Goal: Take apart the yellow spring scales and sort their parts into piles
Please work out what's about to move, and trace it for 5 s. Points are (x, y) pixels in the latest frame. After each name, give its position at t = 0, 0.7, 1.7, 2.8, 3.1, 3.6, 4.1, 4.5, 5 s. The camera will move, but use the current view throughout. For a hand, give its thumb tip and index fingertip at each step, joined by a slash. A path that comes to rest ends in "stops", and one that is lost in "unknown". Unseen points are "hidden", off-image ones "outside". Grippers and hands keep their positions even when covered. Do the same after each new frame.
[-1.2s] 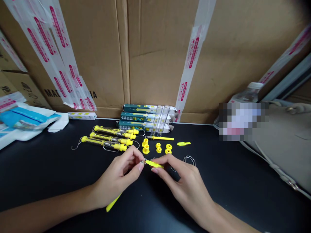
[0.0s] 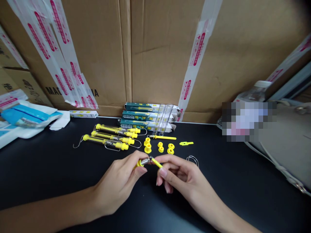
yellow rod with metal spring: (140, 163) (140, 165) (139, 170) (144, 168) (145, 169) (147, 174) (145, 174) (147, 171) hidden
flat yellow plastic tab: (157, 164) (157, 163) (165, 166) (158, 168) (159, 168) (157, 170) (160, 173) (157, 170) (161, 174)
left hand: (145, 163)/(148, 166) (140, 153)/(137, 166) (150, 168)/(146, 167) (149, 168)/(149, 171) (151, 169)/(143, 177) (149, 172)/(142, 183) (149, 172)/(142, 182) (149, 172)/(145, 180) (150, 174)/(142, 185)
right hand: (157, 168)/(150, 164) (157, 169)/(151, 163) (161, 165)/(157, 168) (158, 170)/(154, 170) (159, 171)/(155, 171) (163, 165)/(157, 170) (160, 175)/(159, 177) (154, 172)/(151, 179) (155, 175)/(154, 181)

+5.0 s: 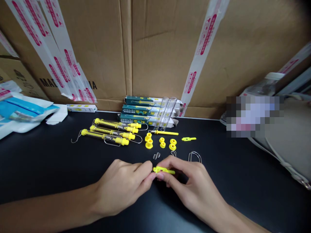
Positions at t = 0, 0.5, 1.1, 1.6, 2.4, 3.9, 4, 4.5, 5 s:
yellow rod with metal spring: hidden hidden (105, 174) (101, 179) (104, 173) (138, 174) (138, 174) (139, 174) (149, 163)
flat yellow plastic tab: (163, 170) (162, 170) (166, 179) (163, 179) (158, 172) (194, 133) (193, 133) (189, 136) (186, 137)
left hand: (152, 171)/(144, 182) (155, 173)/(145, 183) (156, 179)/(143, 189) (155, 178)/(144, 184) (149, 169)/(142, 181) (151, 167)/(137, 183) (152, 167)/(137, 182) (151, 168)/(138, 183) (151, 164)/(139, 179)
right hand: (158, 171)/(157, 178) (160, 169)/(162, 180) (159, 175)/(169, 189) (160, 173)/(172, 189) (164, 177)/(166, 189) (191, 133)/(186, 131) (191, 133)/(191, 133) (186, 133)/(185, 134) (188, 137)/(185, 135)

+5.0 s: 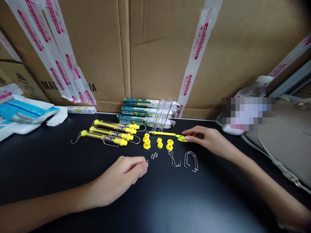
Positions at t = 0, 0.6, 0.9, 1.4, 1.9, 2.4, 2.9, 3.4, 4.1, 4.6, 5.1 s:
yellow rod with metal spring: (146, 162) (123, 161) (122, 165) (138, 160) (154, 144) (164, 133) (162, 134) (182, 128) (190, 122) (177, 128) (166, 130)
left hand: (147, 163)/(136, 177) (134, 145)/(138, 153) (132, 139)/(136, 145) (134, 140)/(136, 145) (139, 144)/(136, 141) (140, 141)/(138, 142) (134, 139)/(131, 152) (135, 139)/(132, 154) (135, 141)/(132, 156) stops
right hand: (184, 137)/(182, 135) (182, 138)/(180, 131) (174, 139)/(172, 141) (143, 180)/(144, 176) (172, 145)/(167, 145) (177, 131)/(174, 132) (173, 133)/(170, 134) (190, 121)/(186, 124) (199, 117)/(196, 120) (183, 125)/(181, 125) (172, 130)/(168, 127)

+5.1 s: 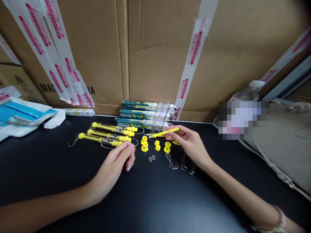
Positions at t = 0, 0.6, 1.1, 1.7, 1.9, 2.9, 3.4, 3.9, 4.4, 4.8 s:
yellow rod with metal spring: (163, 133) (161, 137) stops
flat yellow plastic tab: (177, 139) (177, 139) (179, 140) (182, 143) (183, 146) (183, 145) (183, 146) (182, 147) stops
flat yellow plastic tab: (176, 142) (176, 142) (176, 142) (183, 145) (183, 148) (181, 150) (180, 150) (180, 150) (178, 149) (178, 148)
right hand: (169, 132)/(166, 130) (168, 138)/(166, 138) (178, 143)/(175, 137) (185, 143)/(186, 144) (185, 147)/(186, 147) (180, 149)/(179, 146) (181, 150)/(179, 145) (181, 151)/(178, 146) (179, 149)/(177, 145) (179, 149)/(177, 144)

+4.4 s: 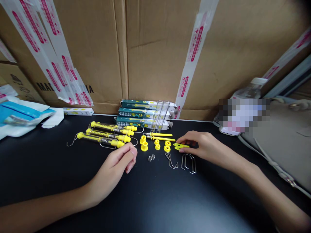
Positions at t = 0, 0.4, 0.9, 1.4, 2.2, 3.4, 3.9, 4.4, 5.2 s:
left hand: (136, 148)/(131, 164) (137, 147)/(131, 164) (136, 148)/(131, 164) (137, 148)/(131, 164) (138, 148)/(139, 153) (144, 151)/(149, 143) (144, 151)/(148, 142) (144, 152)/(147, 142) (142, 150)/(147, 141)
right hand: (180, 148)/(177, 144) (180, 148)/(177, 143) (172, 140)/(168, 140) (169, 139)/(167, 133) (170, 141)/(166, 142) (163, 147)/(156, 143) (160, 151)/(155, 146) (158, 153)/(154, 148) (169, 153)/(165, 151)

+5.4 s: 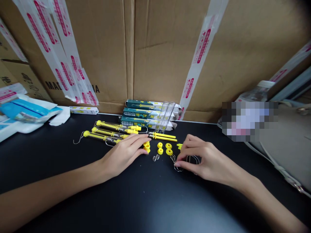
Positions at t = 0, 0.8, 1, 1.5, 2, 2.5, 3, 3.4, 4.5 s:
left hand: (148, 150)/(152, 141) (151, 157)/(153, 147) (151, 158)/(152, 149) (152, 158)/(152, 150) (152, 159)/(152, 150) stops
right hand: (175, 164)/(179, 165) (185, 166)/(185, 171) (186, 167)/(186, 172) (186, 161)/(188, 166) (181, 162)/(188, 167) (178, 156)/(179, 154) (166, 153)/(168, 146) (167, 151)/(166, 143) (179, 163)/(178, 165)

